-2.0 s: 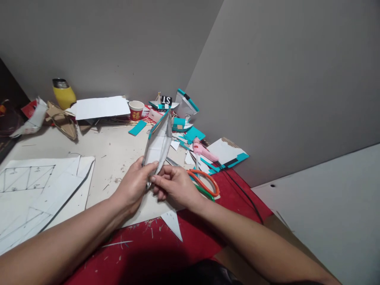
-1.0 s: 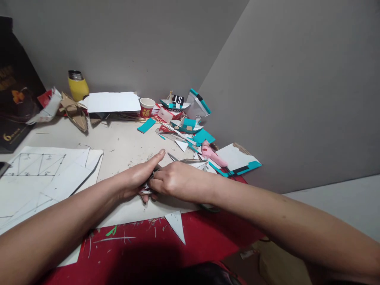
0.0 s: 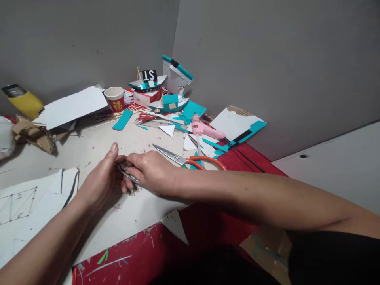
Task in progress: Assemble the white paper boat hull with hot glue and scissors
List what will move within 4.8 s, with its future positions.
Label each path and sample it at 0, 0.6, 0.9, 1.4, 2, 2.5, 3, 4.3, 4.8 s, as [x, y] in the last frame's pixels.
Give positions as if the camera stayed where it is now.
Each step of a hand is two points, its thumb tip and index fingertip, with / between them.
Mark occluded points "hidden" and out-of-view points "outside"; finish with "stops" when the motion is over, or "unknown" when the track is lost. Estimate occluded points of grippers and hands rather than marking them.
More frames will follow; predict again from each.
white and teal paper boat hull: [132, 177] [131, 180] [137, 180] [150, 175] [142, 177] [141, 177] [141, 182] [164, 182] [153, 182]
left hand: [119, 145]/[137, 168] [124, 149]/[137, 173] [129, 161]/[136, 171] [132, 170]/[141, 166] [135, 177]/[141, 166] [134, 179]/[142, 168] [134, 179]/[142, 168] [137, 173]/[145, 167] [139, 171]/[145, 171]
right hand: [129, 170]/[126, 169] [129, 170]/[127, 169] [132, 169]/[130, 175] [153, 162]/[149, 165] [144, 174]/[140, 174] [142, 172]/[132, 170] [139, 177]/[137, 183] [145, 156]/[145, 154] [158, 192]/[166, 186]

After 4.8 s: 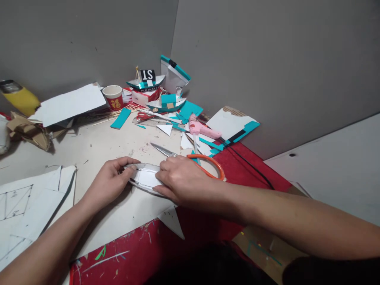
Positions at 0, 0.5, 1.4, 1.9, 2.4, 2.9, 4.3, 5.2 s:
white and teal paper boat hull: [151, 179] [163, 189] [142, 192] [136, 193] [142, 200] [141, 206] [133, 184] [127, 183]
left hand: [137, 168]/[143, 168] [141, 166]/[140, 177] [134, 159]/[138, 156] [135, 161]/[135, 161] [142, 166]/[143, 164] [139, 164]/[144, 164] [116, 159]/[116, 158] [109, 161]/[107, 160]
right hand: [156, 189]/[164, 183] [155, 170]/[154, 166] [139, 165]/[142, 166] [140, 162]/[139, 160] [143, 158]/[139, 160] [146, 158]/[143, 161] [128, 169]/[129, 164] [123, 162]/[122, 161]

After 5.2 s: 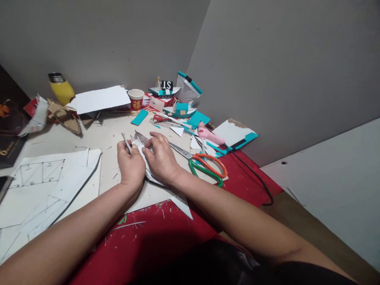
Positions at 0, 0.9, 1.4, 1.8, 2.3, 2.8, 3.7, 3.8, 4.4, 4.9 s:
white and teal paper boat hull: [147, 166] [154, 169] [153, 171] [154, 173] [150, 169] [152, 170] [154, 173] [155, 173] [156, 177] [156, 177]
left hand: [134, 145]/[133, 144] [144, 144]/[142, 141] [145, 145]/[146, 142] [145, 147]/[148, 144] [141, 144]/[144, 137] [141, 135]/[149, 148] unknown
right hand: [145, 148]/[145, 147] [143, 139]/[142, 141] [143, 144]/[143, 143] [147, 144]/[144, 146] [146, 143]/[144, 143] [146, 140]/[145, 146] [150, 137]/[146, 143] stops

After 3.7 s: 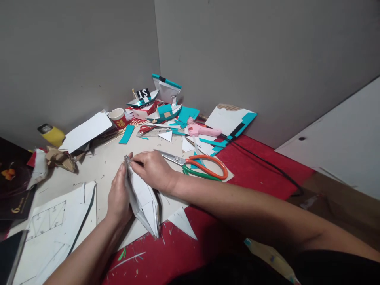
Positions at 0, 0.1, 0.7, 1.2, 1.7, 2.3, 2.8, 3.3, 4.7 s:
white and teal paper boat hull: [143, 199] [144, 198] [145, 203] [146, 203] [147, 207] [142, 208] [140, 208] [136, 202] [127, 187]
pink hot glue gun: [202, 131] [202, 131] [202, 131] [202, 131] [202, 131] [202, 131] [202, 131] [202, 131] [243, 72]
right hand: [130, 163]/[129, 168] [131, 163]/[131, 168] [131, 164]/[131, 172] [129, 167]/[127, 174] [130, 169]/[122, 162] [129, 164]/[124, 168] [131, 158]/[126, 162] [189, 147]/[187, 148] [227, 88]/[220, 93]

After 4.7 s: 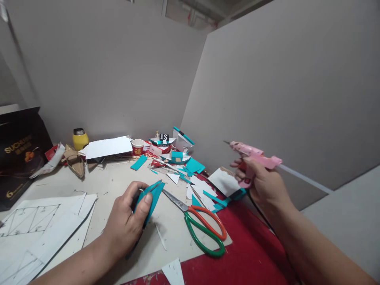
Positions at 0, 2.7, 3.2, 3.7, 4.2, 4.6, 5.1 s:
white and teal paper boat hull: [148, 206] [155, 211] [156, 211] [142, 206] [137, 235] [149, 241] [157, 246]
pink hot glue gun: [252, 155] [220, 239] [224, 238] [212, 203] [208, 190] [216, 196] [216, 196]
left hand: [150, 194]/[150, 195] [162, 217]/[157, 201] [163, 217]/[156, 201] [155, 197]/[149, 198] [146, 184]/[159, 199] [151, 193]/[168, 217] [154, 191]/[158, 197]
right hand: [240, 161]/[234, 162] [204, 252]/[186, 235] [212, 246]/[189, 222] unknown

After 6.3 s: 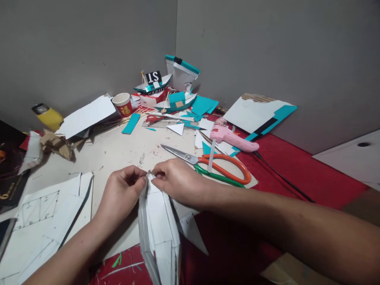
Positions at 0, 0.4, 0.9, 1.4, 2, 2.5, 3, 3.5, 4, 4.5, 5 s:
white and teal paper boat hull: [159, 231] [164, 237] [162, 221] [161, 223] [155, 227] [157, 228] [155, 228] [155, 231] [156, 231] [153, 230] [151, 232]
left hand: [148, 178]/[149, 182] [147, 182]/[147, 187] [147, 177]/[148, 181] [145, 178]/[142, 170] [145, 179]/[147, 174] [143, 178]/[143, 178] [140, 180]/[143, 180] [145, 180]/[147, 180] [148, 182]/[145, 170] [136, 175]/[135, 170] [143, 186]/[144, 194]
right hand: [155, 181]/[157, 187] [156, 183]/[157, 188] [154, 177]/[149, 180] [151, 176]/[144, 176] [150, 177]/[146, 173] [154, 175]/[145, 175] [153, 175]/[146, 175] [154, 178]/[146, 177] [153, 180]/[150, 179] [155, 181]/[151, 182] [154, 179]/[149, 178]

